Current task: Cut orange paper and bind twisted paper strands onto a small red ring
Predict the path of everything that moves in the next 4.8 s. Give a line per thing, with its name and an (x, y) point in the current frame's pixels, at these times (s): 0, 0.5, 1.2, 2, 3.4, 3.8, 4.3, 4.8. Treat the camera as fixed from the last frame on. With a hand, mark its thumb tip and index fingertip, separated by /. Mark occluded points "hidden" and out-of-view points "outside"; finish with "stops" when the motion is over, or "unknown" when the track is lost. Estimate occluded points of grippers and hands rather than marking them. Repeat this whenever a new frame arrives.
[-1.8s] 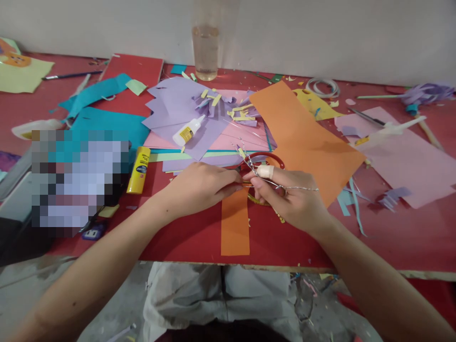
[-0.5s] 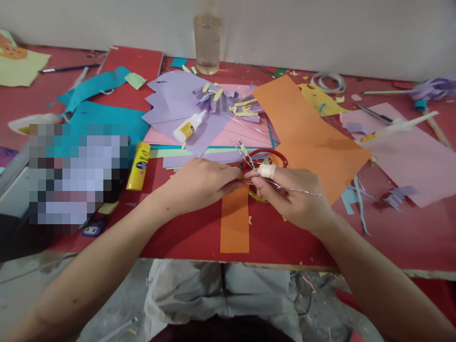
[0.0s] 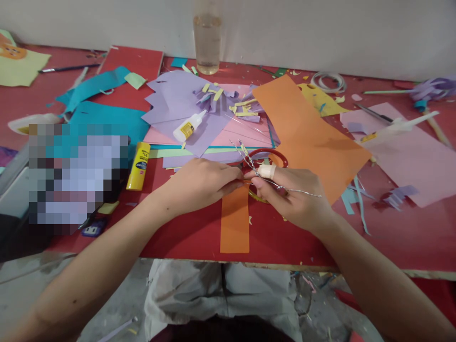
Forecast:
orange paper strip: (235, 219) (235, 219) (233, 219) (239, 214) (248, 215) stops
bunch of twisted paper strands: (272, 183) (272, 184) (267, 187) (281, 174) (283, 167) (281, 166) (280, 169) (277, 168)
left hand: (239, 182)/(235, 183) (240, 182)/(235, 183) (240, 182)/(230, 183) (241, 180)/(246, 180) stops
right hand: (254, 179)/(251, 183) (255, 179)/(251, 184) (251, 184)/(251, 188) (266, 172)/(257, 176) (263, 168)/(256, 170) (260, 166)/(254, 170) (260, 167)/(266, 185) (258, 169)/(264, 185)

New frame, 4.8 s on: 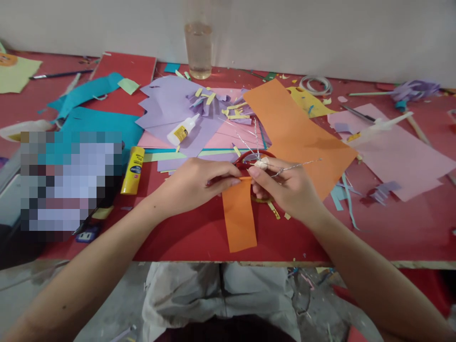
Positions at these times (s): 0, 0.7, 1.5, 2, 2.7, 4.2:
orange paper strip: (239, 215) (237, 216) (234, 217) (234, 217) (231, 220) (237, 216)
bunch of twisted paper strands: (267, 168) (265, 170) (264, 173) (264, 175) (262, 178) (269, 171)
left hand: (236, 181)/(239, 182) (234, 182)/(239, 183) (234, 183)/(238, 184) (233, 184)/(236, 186) (232, 185)/(233, 189) (234, 182)/(240, 182)
right hand: (249, 170)/(256, 185) (247, 172)/(256, 188) (246, 174)/(256, 189) (245, 175)/(255, 189) (243, 178)/(257, 192) (254, 171)/(259, 190)

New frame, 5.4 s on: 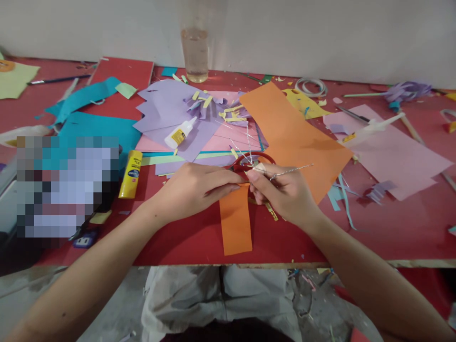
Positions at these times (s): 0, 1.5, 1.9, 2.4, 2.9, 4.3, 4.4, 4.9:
bunch of twisted paper strands: (263, 174) (260, 176) (260, 176) (258, 179) (257, 179) (253, 185) stops
left hand: (233, 185)/(241, 186) (231, 186)/(236, 189) (231, 187)/(235, 189) (234, 189)/(235, 191) (233, 188)/(234, 191) (234, 190)/(225, 193) stops
right hand: (248, 172)/(259, 196) (245, 175)/(257, 196) (245, 176)/(257, 196) (243, 179)/(255, 196) (243, 179)/(256, 196) (239, 185)/(255, 198) stops

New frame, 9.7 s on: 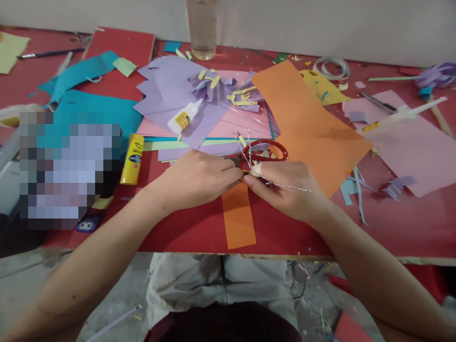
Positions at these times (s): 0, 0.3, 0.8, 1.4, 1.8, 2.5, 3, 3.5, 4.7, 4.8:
orange paper strip: (238, 214) (238, 214) (242, 214) (245, 211) (239, 211) (245, 211) (238, 210) (238, 208) (230, 194) (231, 193)
bunch of twisted paper strands: (261, 177) (262, 177) (265, 175) (273, 161) (274, 160) (273, 161) (273, 161) (273, 160) (279, 152) (279, 151)
left hand: (237, 175)/(226, 180) (236, 175)/(224, 181) (239, 176)/(228, 180) (247, 176)/(244, 176) (243, 174)/(244, 177) (244, 175)/(244, 178) (246, 176)/(245, 175) (248, 172)/(248, 172) (237, 159)/(250, 162) (237, 160)/(251, 164)
right hand: (246, 177)/(263, 190) (247, 178)/(265, 190) (248, 175)/(262, 189) (266, 160)/(274, 193) (262, 161)/(269, 188) (255, 169)/(256, 173) (251, 170)/(257, 175) (252, 166)/(255, 176) (262, 157)/(265, 169) (262, 158)/(264, 169)

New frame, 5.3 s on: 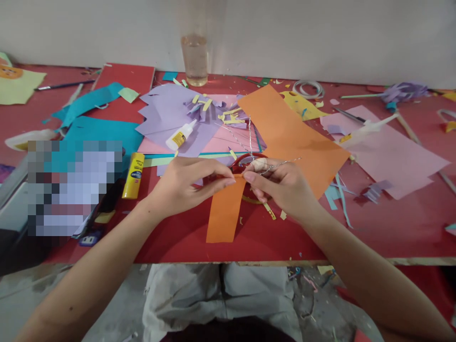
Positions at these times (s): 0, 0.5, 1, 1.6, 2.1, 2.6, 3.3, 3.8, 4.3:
orange paper strip: (224, 209) (222, 208) (224, 208) (229, 217) (232, 216) (243, 220) (297, 248) (327, 236) (316, 203)
bunch of twisted paper strands: (259, 167) (259, 167) (259, 168) (259, 169) (261, 169) (262, 167) (265, 162) stops
left hand: (231, 180)/(231, 181) (229, 177)/(233, 176) (229, 177)/(234, 178) (229, 178)/(237, 182) (218, 188)/(236, 195) (225, 186)/(235, 188) (230, 184)/(240, 185) (227, 181)/(244, 183) (225, 175)/(238, 179)
right hand: (243, 172)/(248, 185) (241, 173)/(247, 184) (239, 175)/(243, 182) (239, 178)/(242, 182) (241, 180)/(244, 186) (243, 177)/(246, 184) (244, 177)/(244, 180) (246, 179)/(247, 182) (256, 177)/(243, 175)

